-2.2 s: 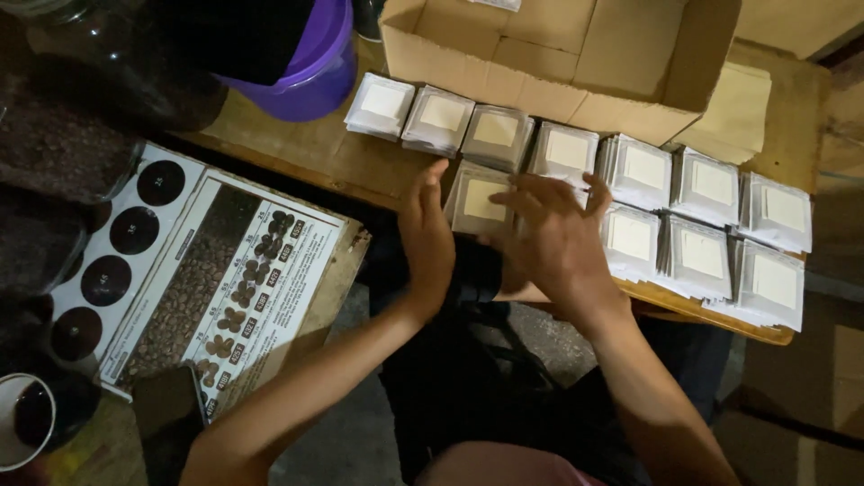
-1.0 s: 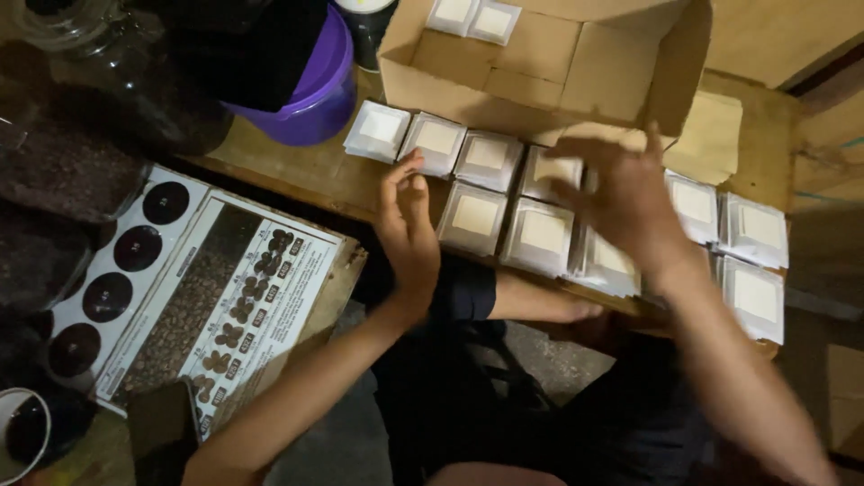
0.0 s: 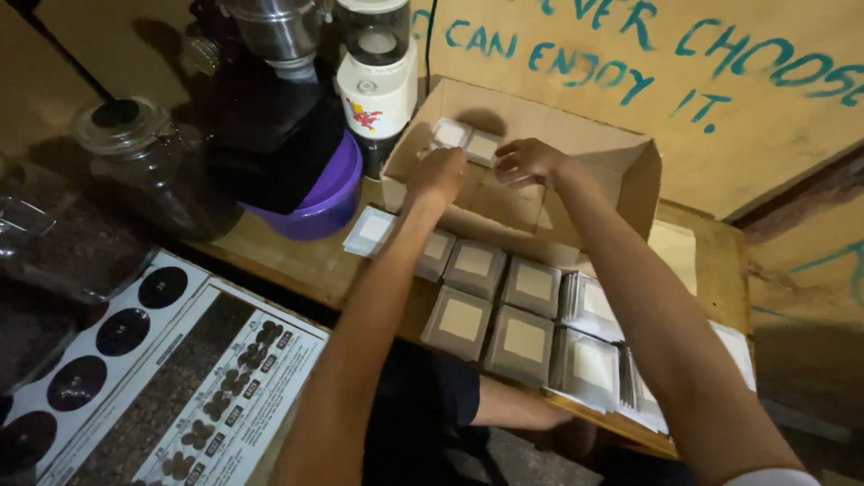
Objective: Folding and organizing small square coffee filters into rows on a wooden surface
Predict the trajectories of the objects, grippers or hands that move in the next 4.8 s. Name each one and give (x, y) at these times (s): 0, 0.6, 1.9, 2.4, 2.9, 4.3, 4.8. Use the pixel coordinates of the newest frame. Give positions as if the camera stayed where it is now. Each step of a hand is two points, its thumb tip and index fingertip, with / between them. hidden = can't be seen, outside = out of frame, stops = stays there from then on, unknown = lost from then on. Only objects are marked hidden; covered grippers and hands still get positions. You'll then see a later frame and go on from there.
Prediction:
white square coffee filter: (483, 147) (477, 143) (558, 211) (496, 301) (469, 304) (459, 289) (451, 291)
left hand: (457, 175)/(457, 170) (449, 166)/(449, 166) (510, 238)/(494, 208) (469, 275)/(476, 275) (449, 275)/(455, 277) (456, 272)/(450, 287) (443, 279)/(436, 295)
right hand: (500, 163)/(499, 151) (480, 149)/(475, 145) (541, 200)/(545, 191) (481, 268)/(497, 293) (458, 276)/(470, 270) (479, 268)/(483, 272) (464, 315)/(462, 278)

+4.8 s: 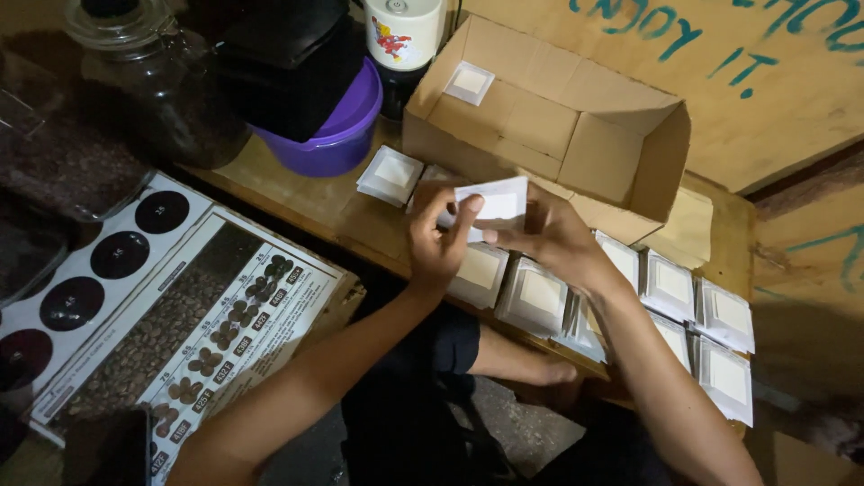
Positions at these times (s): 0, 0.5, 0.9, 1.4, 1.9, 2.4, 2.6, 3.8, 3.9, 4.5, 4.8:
white square coffee filter: (491, 209) (499, 201) (515, 193) (519, 180) (516, 184) (508, 193) (504, 202) (504, 210) (502, 210) (480, 190) (488, 198)
left hand: (479, 201)/(466, 218) (478, 202)/(475, 215) (499, 213)/(495, 227) (490, 204)/(493, 209) (482, 194)/(490, 203) (479, 205)/(495, 216) (482, 192)/(484, 188) (509, 209)/(495, 205) (514, 214)/(501, 219) (489, 193)/(472, 207) (493, 198)/(473, 204)
right hand: (490, 244)/(491, 208) (504, 233)/(502, 250) (517, 210)/(518, 209) (536, 188)/(519, 194) (556, 181)/(531, 175) (513, 184)/(515, 168) (504, 200)/(519, 191) (518, 190)/(526, 193) (515, 191)/(521, 191) (505, 229)/(506, 199) (491, 233)/(489, 218)

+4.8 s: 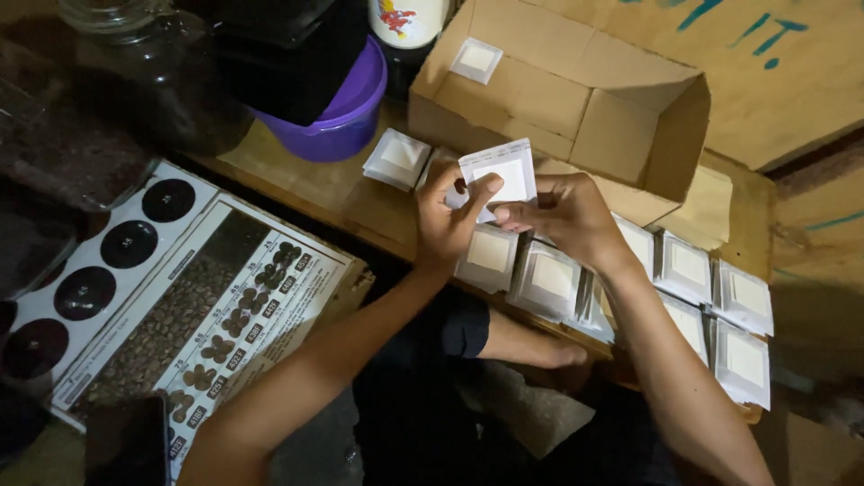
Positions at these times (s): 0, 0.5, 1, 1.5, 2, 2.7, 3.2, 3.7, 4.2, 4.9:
white square coffee filter: (499, 180) (517, 175) (534, 149) (536, 149) (533, 187) (508, 200) (512, 200) (507, 198) stops
left hand: (505, 180)/(484, 186) (529, 201)/(516, 190) (512, 187)/(496, 151) (511, 186)/(499, 159) (470, 177)/(477, 171) (483, 196)/(488, 190) (483, 199)/(492, 185) (454, 167)/(463, 152) (463, 171)/(474, 155) (494, 82)/(510, 77)
right hand: (503, 217)/(500, 201) (530, 178)/(539, 173) (542, 166)/(556, 145) (528, 165)/(542, 152) (548, 191)/(565, 173) (536, 203)/(541, 185) (519, 226)/(516, 203) (520, 222)/(516, 199) (524, 220)/(522, 199) (562, 147)/(558, 143)

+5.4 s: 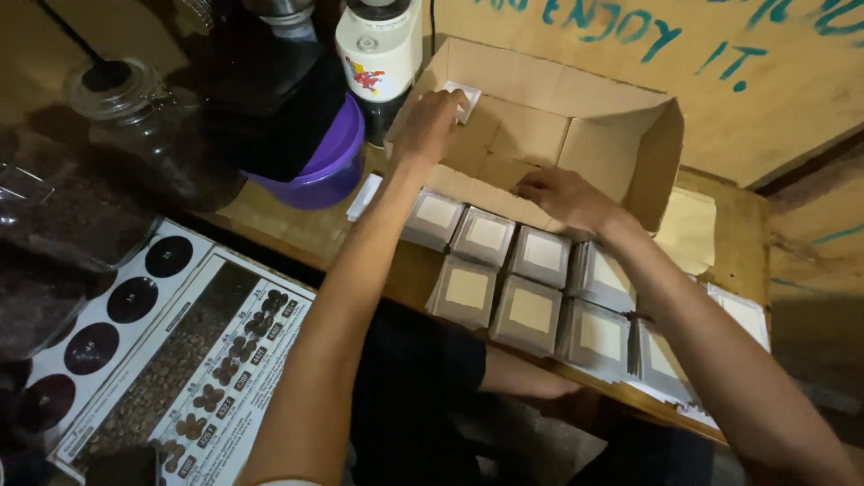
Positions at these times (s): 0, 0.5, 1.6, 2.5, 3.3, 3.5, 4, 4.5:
white square coffee filter: (462, 100) (455, 101) (461, 98) (579, 203) (548, 278) (564, 283) (576, 312) (564, 282)
left hand: (453, 120)/(463, 110) (446, 127)/(459, 97) (438, 112)/(453, 82) (566, 193)/(556, 178) (520, 253)/(528, 265) (523, 234)/(530, 238) (571, 288)/(568, 288) (555, 266)/(546, 259)
right hand: (518, 189)/(516, 194) (479, 126)/(478, 112) (478, 91)/(469, 94) (585, 179)/(598, 172) (557, 292)/(558, 266) (567, 282)/(574, 284) (604, 280)/(604, 283) (597, 285)/(598, 268)

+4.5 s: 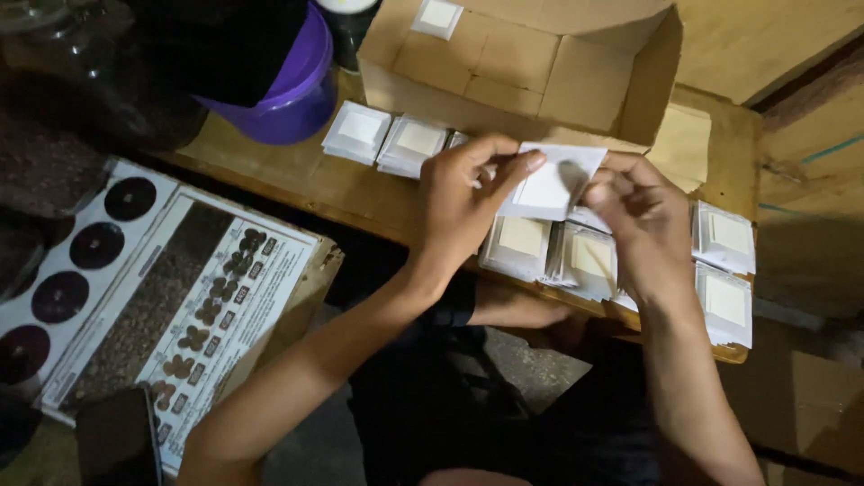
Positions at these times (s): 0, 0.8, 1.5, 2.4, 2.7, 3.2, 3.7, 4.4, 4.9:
white square coffee filter: (551, 181) (566, 150) (567, 153) (555, 217) (551, 213) (536, 233) (552, 205) (558, 173) (546, 145)
left hand: (540, 160)/(532, 157) (544, 189)/(536, 151) (540, 192)/(526, 148) (551, 182)/(554, 180) (553, 171)/(552, 170) (543, 177)/(551, 174) (572, 175)/(561, 166) (548, 159)/(537, 163) (515, 183)/(499, 137)
right hand: (586, 184)/(588, 167) (561, 174)/(581, 160) (570, 186)/(583, 174) (567, 187)/(578, 187) (583, 185)/(587, 188) (569, 217)/(566, 192) (580, 194)/(593, 185) (560, 183)/(572, 195) (517, 200)/(542, 142)

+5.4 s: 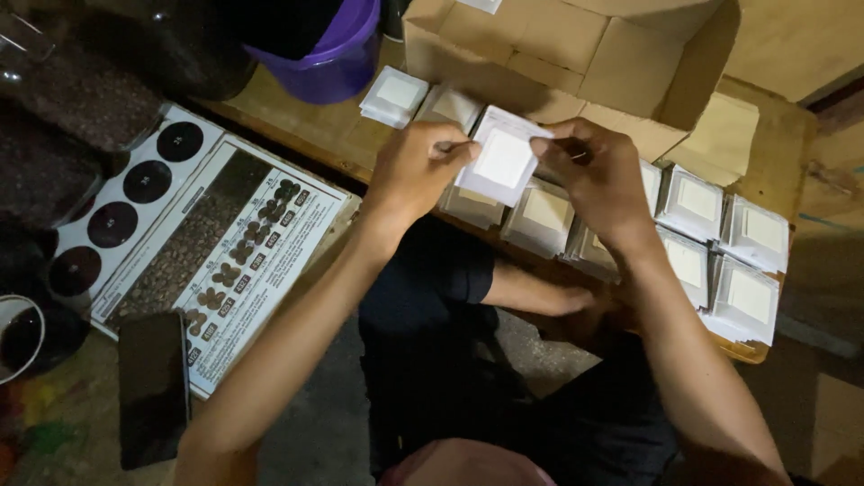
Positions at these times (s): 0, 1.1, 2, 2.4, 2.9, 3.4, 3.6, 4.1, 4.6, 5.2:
white square coffee filter: (504, 155) (481, 189) stops
white square coffee filter: (481, 4) (481, 4) (481, 4) (481, 4) outside outside outside outside outside outside
left hand: (476, 153)/(476, 157) (453, 177)/(455, 184) (467, 30)/(467, 32) outside/(487, 1) (484, 4)/outside outside outside outside (474, 11)/outside outside
right hand: (540, 150)/(535, 143) (479, 216)/(484, 197) (579, 86)/(582, 75) (568, 65)/(572, 86) (574, 75)/(570, 71) (549, 37)/(549, 34) outside outside outside outside

